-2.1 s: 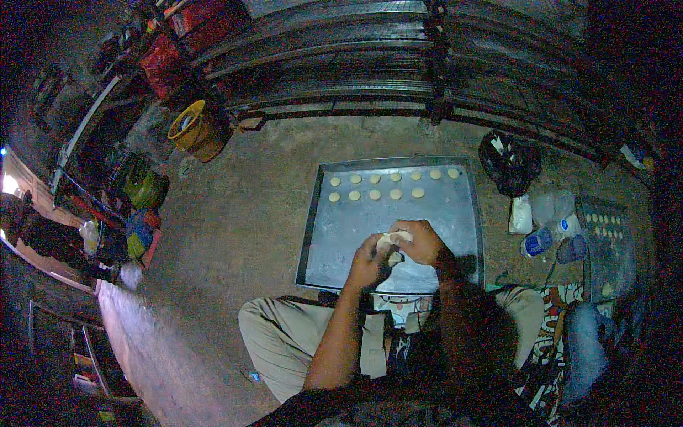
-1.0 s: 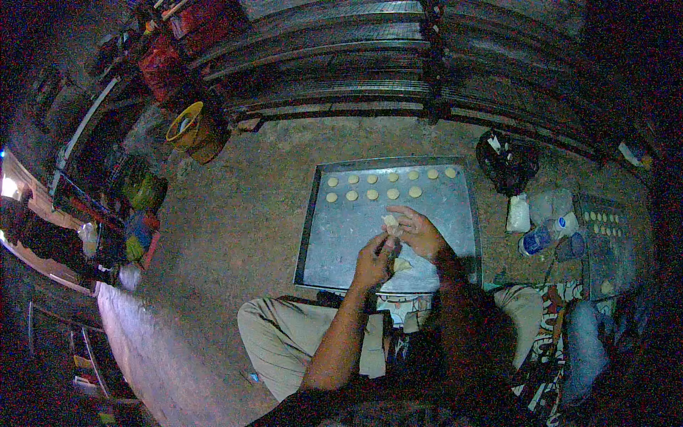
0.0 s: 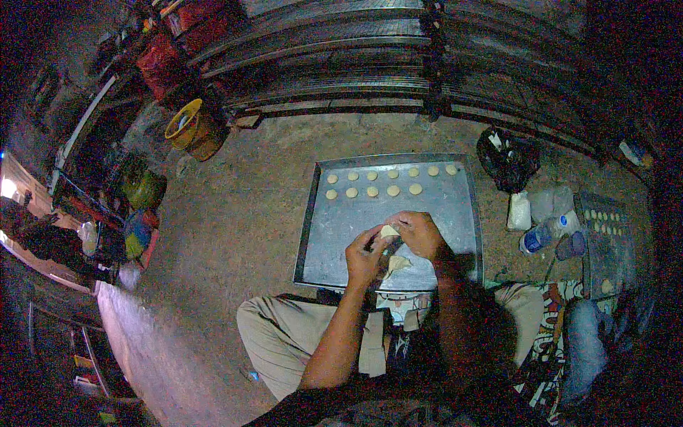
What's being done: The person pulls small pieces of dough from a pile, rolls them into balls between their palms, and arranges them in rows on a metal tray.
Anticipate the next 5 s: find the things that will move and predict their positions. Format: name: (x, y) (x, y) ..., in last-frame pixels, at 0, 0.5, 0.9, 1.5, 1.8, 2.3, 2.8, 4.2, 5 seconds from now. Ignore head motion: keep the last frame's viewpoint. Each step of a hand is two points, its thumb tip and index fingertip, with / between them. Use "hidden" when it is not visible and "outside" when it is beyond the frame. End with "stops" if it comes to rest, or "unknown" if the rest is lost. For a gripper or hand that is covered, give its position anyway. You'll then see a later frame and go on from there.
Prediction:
small piece of dough: (388, 232) (391, 230) (388, 233) (391, 235) (398, 240) (412, 226) (407, 212) (384, 242) (387, 236)
left hand: (385, 238)/(382, 230) (376, 235)/(376, 231) (380, 233)/(378, 228) (380, 235)/(377, 230) (384, 241)/(380, 238) (389, 253)/(391, 249) (393, 265)/(389, 255) (386, 246)/(385, 230) (384, 235)/(391, 224)
right hand: (391, 227)/(390, 220) (383, 232)/(384, 228) (386, 236)/(381, 231) (384, 244)/(386, 231) (393, 247)/(392, 239) (404, 236)/(410, 226) (397, 217)/(397, 218) (382, 235)/(383, 250) (386, 231)/(381, 237)

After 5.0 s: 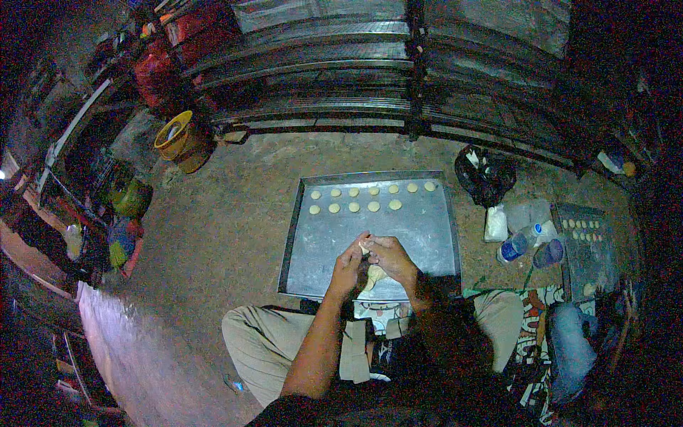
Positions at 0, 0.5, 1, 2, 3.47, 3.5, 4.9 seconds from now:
small piece of dough: (365, 248) (355, 251) (361, 252) (351, 242) (341, 243) (342, 244) (334, 243)
left hand: (362, 245)/(369, 235) (351, 245)/(358, 242) (358, 246)/(361, 242) (347, 242)/(353, 236) (336, 242)/(341, 239) (337, 242)/(343, 239) (325, 233)/(332, 234)
right hand: (364, 243)/(359, 249) (359, 247)/(352, 257) (357, 245)/(358, 257) (357, 238)/(351, 243) (347, 241)/(342, 253) (346, 241)/(341, 252) (333, 256)/(338, 249)

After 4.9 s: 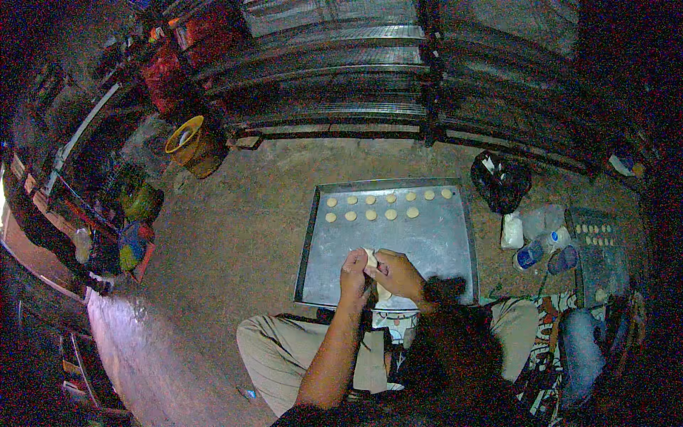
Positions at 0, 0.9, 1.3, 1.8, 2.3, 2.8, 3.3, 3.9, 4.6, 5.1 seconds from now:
small piece of dough: (370, 258) (383, 249) (383, 253) (384, 247) (388, 248) (381, 256) (375, 255) (377, 250) (385, 250) (393, 248)
left hand: (360, 248)/(368, 249) (382, 255)/(380, 249) (373, 250)/(378, 255) (383, 250)/(385, 243) (389, 255)/(392, 243) (378, 251)/(386, 245) (368, 249)/(377, 251) (381, 252)/(379, 246) (385, 254)/(386, 239) (395, 261)/(394, 239)
right hand: (369, 271)/(374, 264) (381, 251)/(383, 264) (378, 262)/(381, 249) (391, 246)/(389, 259) (390, 245)/(382, 247) (380, 255)/(373, 256) (380, 249)/(370, 254) (386, 247)/(378, 252) (386, 246)/(380, 251) (394, 242)/(388, 248)

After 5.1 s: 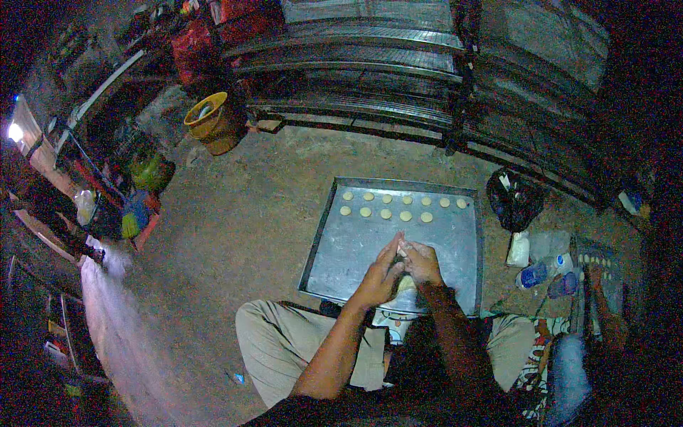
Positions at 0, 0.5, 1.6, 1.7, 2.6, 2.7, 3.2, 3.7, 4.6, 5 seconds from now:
small piece of dough: (401, 249) (381, 250) (387, 252) (392, 249) (393, 252) (394, 252) (402, 250) (393, 246) (397, 241) (398, 240)
left hand: (403, 262)/(404, 240) (377, 247)/(387, 244) (385, 247)/(396, 243) (395, 250)/(403, 246) (394, 258)/(394, 247) (392, 252)/(394, 246) (408, 255)/(403, 242) (395, 245)/(397, 231) (395, 248)/(396, 229) (398, 249)/(401, 237)
right hand: (402, 244)/(395, 250) (388, 250)/(377, 256) (390, 250)/(387, 254) (396, 248)/(392, 249) (394, 247)/(391, 259) (395, 248)/(393, 261) (404, 250)/(400, 254) (403, 249)/(399, 253) (396, 243)/(394, 250) (399, 240)/(397, 248)

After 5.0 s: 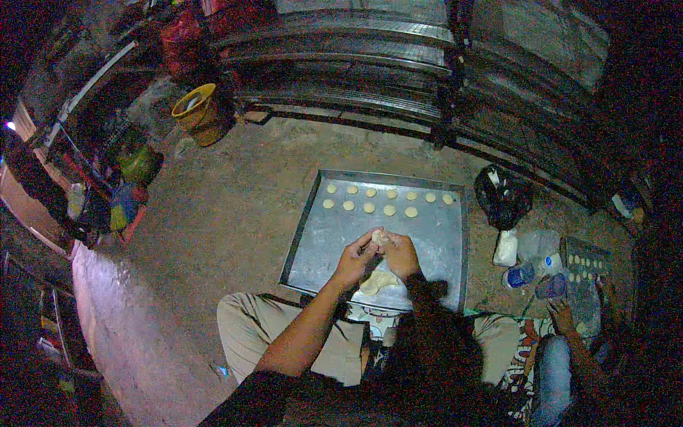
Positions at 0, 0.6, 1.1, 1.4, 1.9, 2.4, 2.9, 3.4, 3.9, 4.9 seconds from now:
small piece of dough: (379, 237) (380, 241) (371, 235) (374, 241) (372, 238) (379, 245) (375, 245) (368, 242) (376, 241) (365, 239)
left hand: (379, 246)/(382, 234) (385, 249)/(382, 234) (365, 237)/(368, 236) (366, 238)/(376, 245) (367, 241)/(371, 245) (366, 240)/(375, 246) (369, 239)/(370, 247) (363, 238)/(369, 244) (371, 236)/(377, 235) (359, 232)/(369, 232)
right hand: (380, 237)/(378, 245) (383, 233)/(376, 240) (370, 239)/(371, 237) (369, 248)/(377, 241) (368, 252)/(375, 236) (373, 255)/(379, 241) (372, 253)/(373, 237) (370, 250)/(369, 235) (375, 243)/(378, 237) (371, 243)/(364, 241)

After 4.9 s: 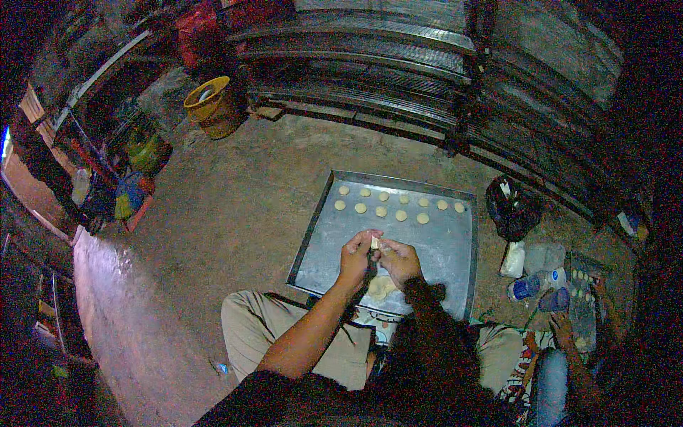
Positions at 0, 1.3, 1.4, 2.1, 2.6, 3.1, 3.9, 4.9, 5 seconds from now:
small piece of dough: (375, 242) (379, 244) (375, 244) (387, 239) (385, 239) (378, 239) (380, 240) (388, 240) (391, 241)
left hand: (369, 235)/(379, 235) (377, 240)/(386, 240) (370, 237)/(379, 239) (387, 242)/(386, 236) (382, 239)/(385, 239) (377, 238)/(379, 242) (375, 239)/(380, 243) (382, 240)/(383, 240) (385, 240)/(386, 240)
right hand: (380, 247)/(374, 244) (383, 242)/(374, 248) (381, 242)/(371, 244) (394, 243)/(394, 242) (388, 244)/(386, 247) (390, 245)/(390, 235) (390, 243)/(389, 240) (392, 239)/(390, 240) (394, 238)/(392, 239)

